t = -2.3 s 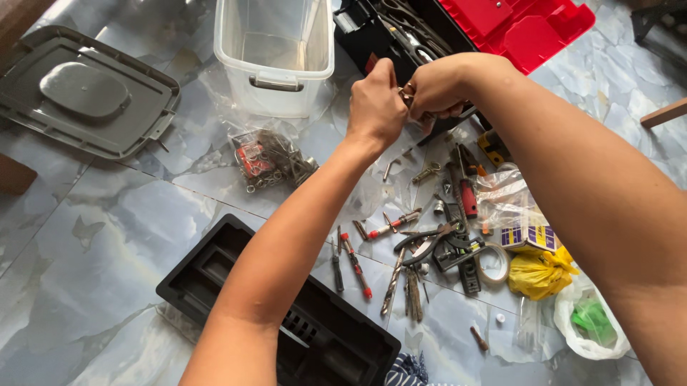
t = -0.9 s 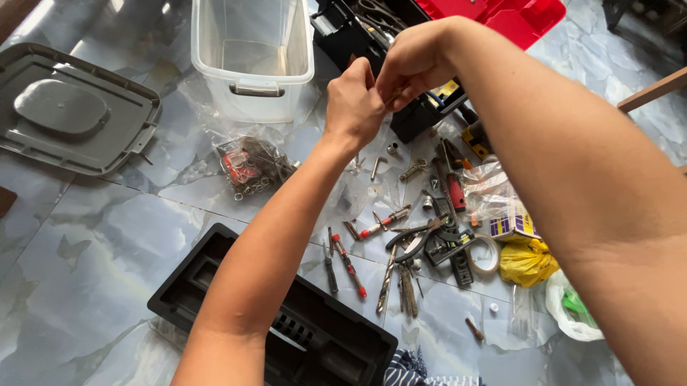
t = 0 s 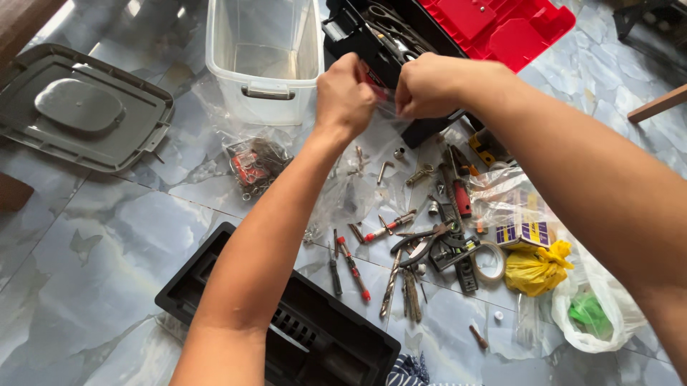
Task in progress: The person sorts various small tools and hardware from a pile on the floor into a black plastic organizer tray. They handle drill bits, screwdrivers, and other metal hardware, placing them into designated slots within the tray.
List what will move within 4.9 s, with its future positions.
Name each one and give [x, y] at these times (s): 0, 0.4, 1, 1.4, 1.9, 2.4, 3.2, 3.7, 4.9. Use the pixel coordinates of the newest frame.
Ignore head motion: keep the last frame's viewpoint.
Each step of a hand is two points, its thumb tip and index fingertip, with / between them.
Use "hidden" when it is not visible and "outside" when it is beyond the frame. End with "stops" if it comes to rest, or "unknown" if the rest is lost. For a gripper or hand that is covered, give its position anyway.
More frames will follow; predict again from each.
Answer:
clear plastic bag of silver bolts: [367, 145] [364, 138] [358, 146] [354, 148] [356, 148] [359, 146] [352, 151] [360, 139] [370, 144]
left hand: [359, 79]/[360, 81] [365, 62]/[365, 63] [358, 63]/[361, 63] [356, 82]/[356, 80] [367, 83]/[365, 94] [378, 84]/[377, 85] [361, 82]/[361, 81] [363, 84]/[362, 95] [379, 93]/[380, 94]
right hand: [406, 111]/[405, 110] [409, 101]/[404, 100] [405, 92]/[402, 87] [409, 229]/[411, 223] [415, 218]/[410, 210] [401, 197]/[401, 195] [385, 114]/[377, 109] [410, 204]/[415, 205] [433, 188]/[431, 187]

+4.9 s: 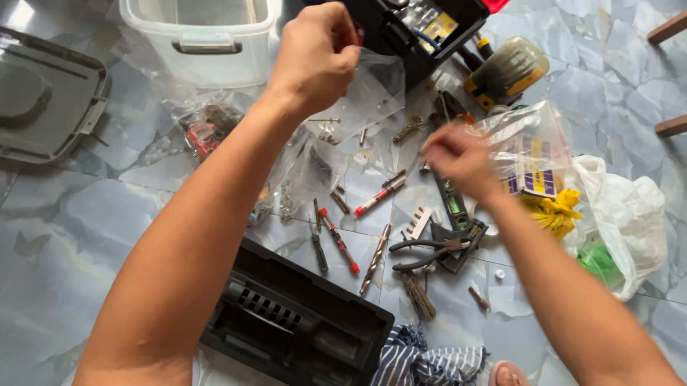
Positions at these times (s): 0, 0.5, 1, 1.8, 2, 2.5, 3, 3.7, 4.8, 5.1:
clear plastic bag of silver bolts: [349, 107] [336, 115] [338, 104] [329, 112] [331, 108] [330, 93] [303, 76] [291, 180] stops
clear bag of orange and blue parts: [262, 204] [262, 204] [262, 204] [262, 204] [262, 204] [262, 204] [262, 204] [262, 204] [222, 201] [220, 199]
small metal screw: [425, 152] [366, 86] hidden hidden hidden hidden hidden hidden hidden hidden
left hand: [353, 41]/[353, 42] [352, 39]/[348, 38] [338, 34]/[339, 40] [340, 33]/[340, 34] [325, 27]/[325, 43] [330, 39]/[328, 45] outside [163, 50]/[151, 44] [165, 27]/[156, 32] [112, 18]/[97, 8]
right hand: [428, 152]/[426, 151] [380, 90]/[372, 75] [420, 154]/[420, 145] [354, 63]/[349, 51] [417, 67]/[417, 67] [410, 234]/[416, 232] [399, 207]/[402, 203] [226, 26]/[234, 24] [301, 62]/[304, 55] [457, 179]/[473, 171]

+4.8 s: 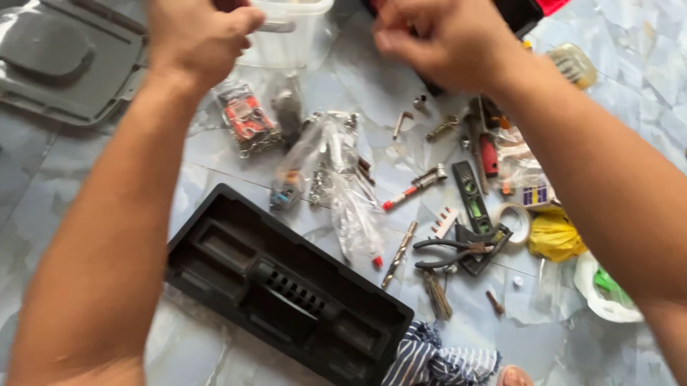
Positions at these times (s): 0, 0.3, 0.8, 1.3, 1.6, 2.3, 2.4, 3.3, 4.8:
clear plastic bag of silver bolts: [343, 172] [343, 172] [343, 172] [334, 96] [336, 123] [357, 148] stops
clear bag of orange and blue parts: [288, 182] [295, 181] [345, 187] stops
clear bag with a few tiny fasteners: [319, 188] [319, 188] [300, 132] [282, 80] [283, 118] [356, 42] [351, 39] [319, 62] [297, 67]
left hand: [265, 12]/[255, 17] [237, 5]/outside [356, 236]/[365, 231] [301, 18]/[292, 25] [317, 56]/[318, 54] outside outside outside [226, 89]/[215, 115]
right hand: [388, 54]/[390, 47] [519, 184]/[538, 178] [465, 224]/[447, 214] [486, 216]/[488, 207] [463, 253]/[464, 237] [455, 220]/[452, 214] [454, 219]/[451, 213] [443, 177]/[436, 175] [417, 172]/[423, 168]

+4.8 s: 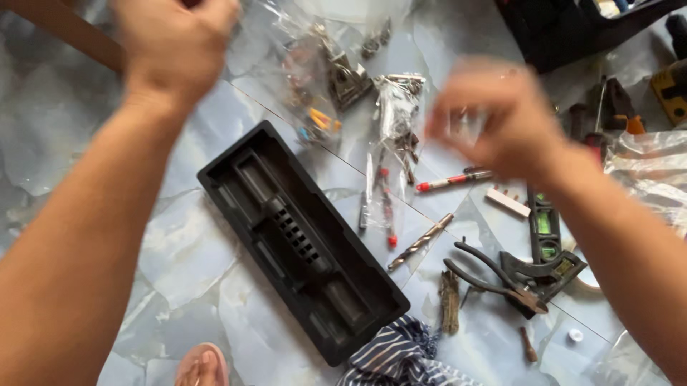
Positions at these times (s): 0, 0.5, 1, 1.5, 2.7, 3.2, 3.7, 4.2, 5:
clear plastic bag of silver bolts: [397, 118] [397, 118] [397, 118] [397, 118] [443, 110] [478, 74] [456, 99] stops
large silver twist drill bit: [421, 241] [421, 252] [341, 271] [360, 269] stops
long rusty metal rod: [594, 155] [594, 155] [594, 155] [594, 155] [594, 155] [610, 139] [657, 169] [329, 243] [335, 242]
black-handled pliers: [498, 279] [498, 279] [498, 279] [498, 279] [549, 333] [537, 336] stops
left hand: [220, 0]/[208, 21] [189, 222]/[180, 225] [306, 253]/[294, 268] [322, 271]/[311, 267] [451, 167]/[441, 165] outside [374, 125]/[368, 111] [314, 284]/[308, 275] [417, 233]/[408, 224]
right hand: [428, 134]/[436, 130] [438, 252]/[437, 249] [354, 282]/[361, 282] [559, 247]/[559, 237] [552, 350]/[567, 318] [596, 182]/[607, 188] [682, 207]/[672, 223] [362, 269]/[362, 261] [559, 317]/[566, 309]

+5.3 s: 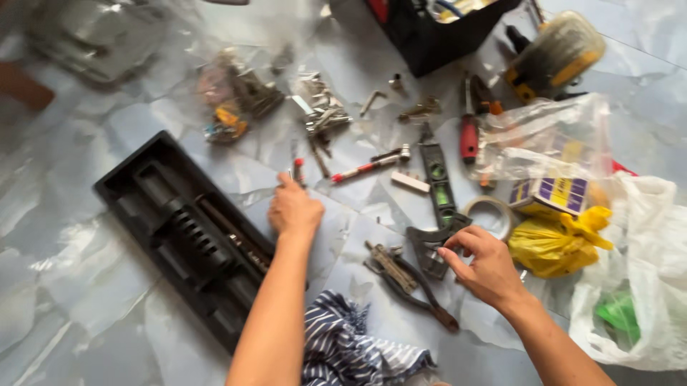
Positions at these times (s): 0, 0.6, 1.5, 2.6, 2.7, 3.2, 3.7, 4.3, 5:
red precision screwdriver: [298, 177] hidden hidden [301, 214] stops
bunch of short rusty drill bits: [321, 152] [321, 152] [304, 151] [297, 155] [291, 175] [183, 325] [209, 254] [166, 249] [175, 255]
thin dark metal bit: hidden hidden hidden hidden [363, 169] [326, 167] [327, 218] [314, 246] [222, 219]
left hand: [311, 197]/[290, 180] [302, 164]/[276, 155] [301, 160]/[294, 164] [300, 153]/[300, 161] [291, 174]/[304, 176] [208, 322]/[215, 318] [216, 229]/[222, 222] [182, 214]/[190, 218] [175, 224]/[175, 210]
right hand: [443, 252]/[449, 249] [456, 235]/[460, 230] [454, 233]/[457, 228] [392, 203]/[398, 196] [353, 175]/[361, 162] [333, 173]/[341, 174] [347, 225]/[349, 231] [329, 248]/[341, 251] [234, 219]/[255, 228]

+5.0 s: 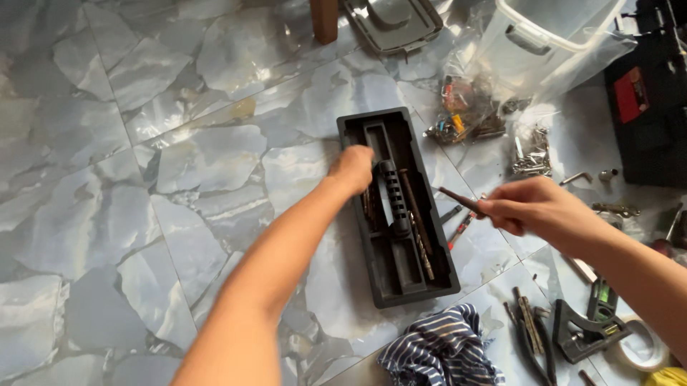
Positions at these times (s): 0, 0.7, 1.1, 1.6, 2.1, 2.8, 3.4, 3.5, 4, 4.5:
black-handled pliers: [537, 348] [537, 348] [537, 348] [549, 350] [577, 349] [505, 331] stops
bunch of short rusty drill bits: [367, 198] [387, 199] stops
thin dark metal bit: [462, 200] [416, 219] hidden hidden hidden hidden hidden hidden hidden hidden
short dark bit: hidden hidden hidden hidden [534, 346] [385, 202] hidden hidden hidden hidden
small silver bolt: hidden hidden hidden hidden hidden hidden [574, 301] [586, 303] [574, 235] [638, 161]
left hand: [362, 172]/[365, 162] [360, 204]/[374, 194] [378, 214]/[378, 183] [442, 269]/[456, 268] [523, 329]/[519, 326] [374, 196]/[380, 197] [484, 206]/[483, 205] [534, 268]/[525, 265] [579, 249]/[574, 258] [513, 222]/[492, 224]
right hand: [482, 208]/[483, 223] [431, 185]/[435, 184] [599, 234]/[602, 232] [548, 378]/[575, 375] [586, 370]/[591, 377] [552, 337]/[560, 330] [574, 311]/[577, 310] [583, 312]/[577, 311] [586, 238]/[582, 237] [655, 149]/[658, 144]

